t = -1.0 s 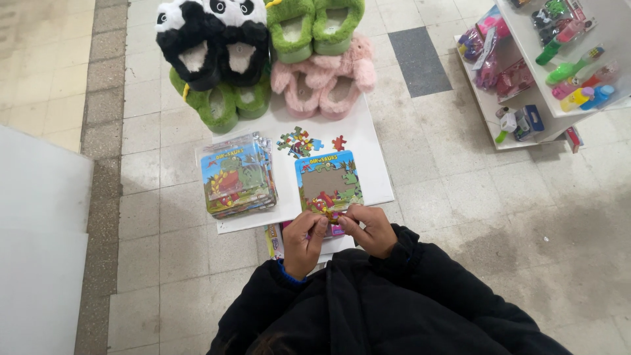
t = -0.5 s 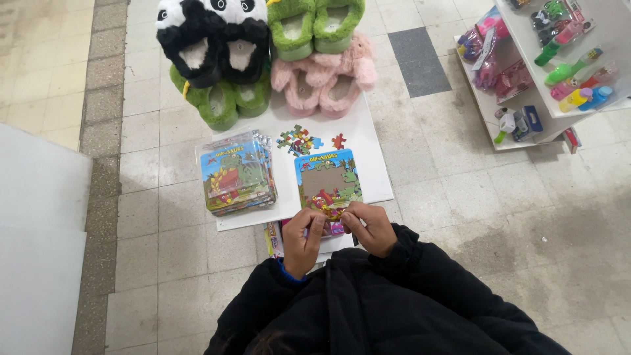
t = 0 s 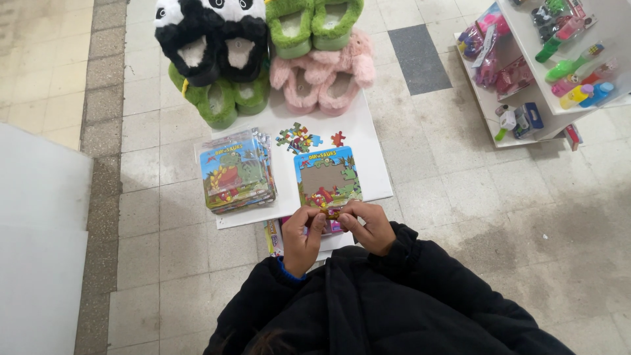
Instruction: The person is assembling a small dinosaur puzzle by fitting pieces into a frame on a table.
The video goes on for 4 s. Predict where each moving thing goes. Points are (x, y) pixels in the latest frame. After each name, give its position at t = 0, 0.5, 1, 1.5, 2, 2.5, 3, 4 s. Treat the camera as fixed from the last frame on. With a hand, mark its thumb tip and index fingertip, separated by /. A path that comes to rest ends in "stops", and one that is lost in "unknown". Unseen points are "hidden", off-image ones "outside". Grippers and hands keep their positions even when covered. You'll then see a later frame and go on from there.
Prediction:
yellow-brown jigsaw piece: (332, 212) (333, 212) (332, 209) (331, 210) (331, 212) (333, 213) (332, 212) (380, 183)
left hand: (324, 215)/(324, 217) (325, 215)/(324, 217) (324, 214)/(326, 211) (324, 216)/(323, 211) (324, 216)/(321, 204) (327, 219)/(324, 208) (333, 218)/(331, 205) (316, 209)/(316, 204)
right hand: (342, 215)/(342, 222) (342, 214)/(341, 219) (344, 211)/(340, 210) (341, 216)/(337, 215) (340, 218)/(340, 219) (342, 217)/(340, 218) (341, 213)/(337, 215) (392, 180)/(388, 166)

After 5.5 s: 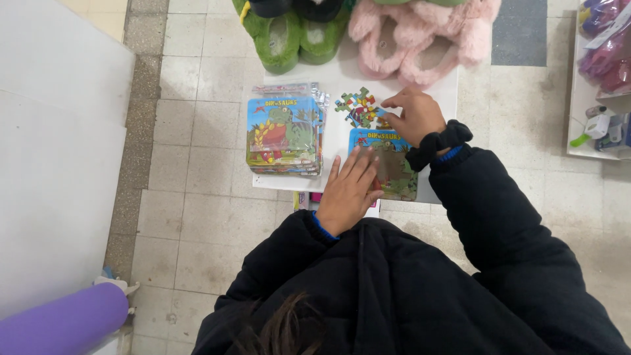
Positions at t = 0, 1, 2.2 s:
yellow-brown jigsaw piece: (383, 119) hidden (399, 118)
reddish jigsaw piece: hidden (366, 103) (423, 149)
left hand: (381, 193)/(377, 159) (381, 192)/(375, 163) (375, 197)/(374, 184)
right hand: (385, 118)/(383, 106) (369, 127)/(365, 102) (423, 160)/(418, 151)

